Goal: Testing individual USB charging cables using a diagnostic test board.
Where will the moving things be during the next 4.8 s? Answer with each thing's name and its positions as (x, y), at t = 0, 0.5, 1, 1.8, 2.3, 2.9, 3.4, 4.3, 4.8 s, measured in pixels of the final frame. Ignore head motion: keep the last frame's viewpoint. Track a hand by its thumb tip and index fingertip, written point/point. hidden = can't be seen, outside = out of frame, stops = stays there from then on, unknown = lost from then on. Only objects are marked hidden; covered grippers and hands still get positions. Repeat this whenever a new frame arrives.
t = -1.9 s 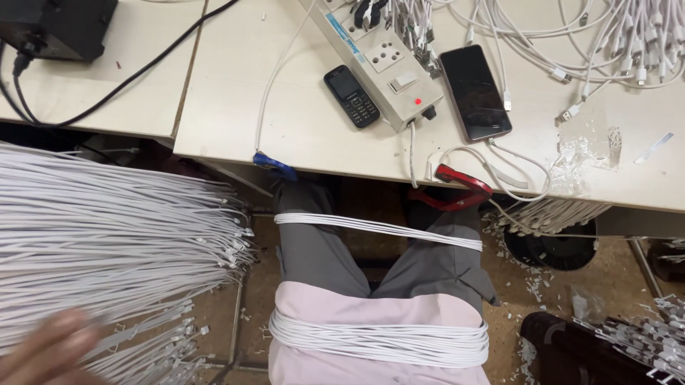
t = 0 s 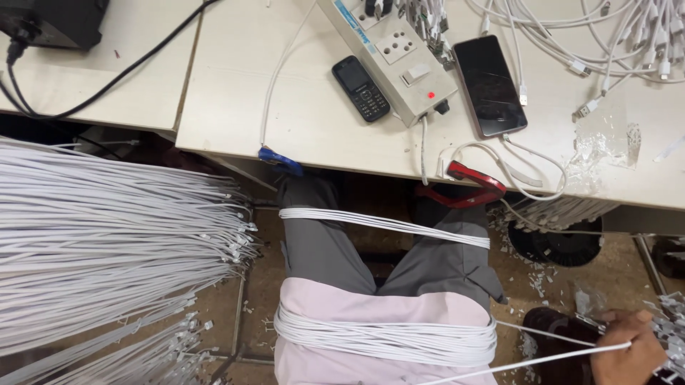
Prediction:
white USB charging cable: (535, 361) (430, 371) (407, 303) (355, 278) (353, 280) (351, 281) (377, 277) stops
right hand: (625, 315)/(599, 321) (667, 330)/(650, 322) (669, 297)/(663, 297) (443, 279)/(436, 270) (427, 279)/(419, 274) (422, 271)/(412, 271) (446, 199)/(431, 211) (448, 194)/(431, 204) (448, 188)/(433, 201)

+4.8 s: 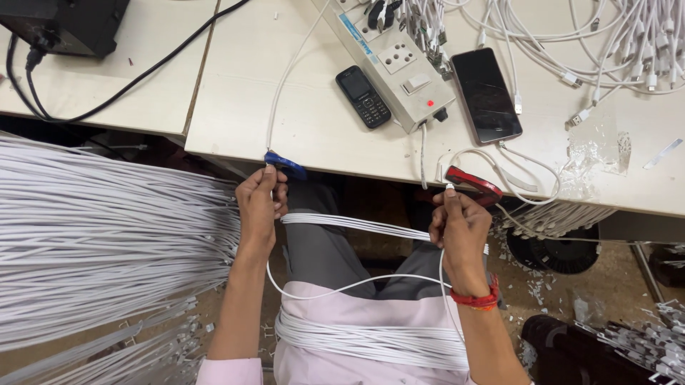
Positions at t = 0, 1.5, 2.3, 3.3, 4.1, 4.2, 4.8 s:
white USB charging cable: (380, 277) (383, 275) (384, 275) (383, 274) (442, 223) (431, 215) (382, 243)
left hand: (271, 166)/(283, 181) (269, 168)/(282, 181) (266, 168)/(282, 181) (266, 170)/(279, 184) (181, 248)/(203, 257) (250, 267)/(245, 277) (263, 254)/(270, 251)
right hand: (450, 189)/(435, 202) (447, 190)/(430, 200) (448, 191)/(428, 200) (447, 189)/(433, 204) outside/(659, 243) (622, 254)/(602, 252) unknown

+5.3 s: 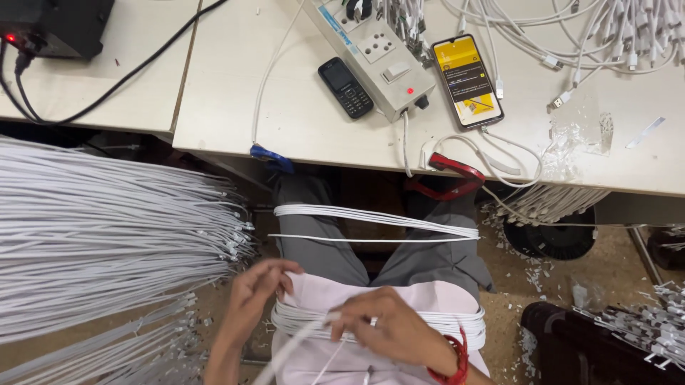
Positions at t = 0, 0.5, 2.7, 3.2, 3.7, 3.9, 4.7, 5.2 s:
white USB charging cable: (310, 327) (360, 273) hidden (443, 346) (475, 294) (546, 316) (365, 329) (375, 328)
left hand: (277, 275)/(293, 268) (239, 285)/(269, 279) (446, 243)/(453, 245) (389, 227)/(395, 247) (373, 225)/(373, 210) (340, 219)/(340, 205) (265, 178)/(276, 183) (264, 163)/(273, 173)
right hand: (345, 324)/(335, 331) (400, 297)/(395, 310) unknown

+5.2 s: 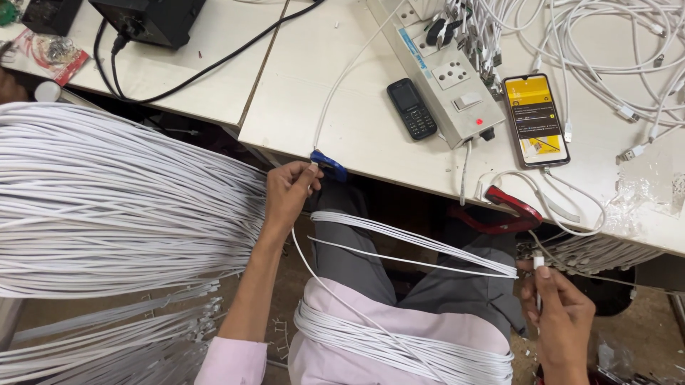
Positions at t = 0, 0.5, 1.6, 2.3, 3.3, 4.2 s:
white USB charging cable: (401, 345) (400, 353) (396, 358) (398, 360) (391, 362) (391, 362)
left hand: (315, 165)/(321, 175) (318, 164)/(322, 174) (319, 167)/(324, 178) (314, 167)/(323, 179) (311, 215)/(305, 215) (334, 264)/(319, 255)
right hand: (544, 269)/(523, 266) (506, 225)/(487, 234) (495, 215)/(475, 222) (488, 215)/(466, 220) (480, 267)/(470, 262) (484, 262)/(473, 264)

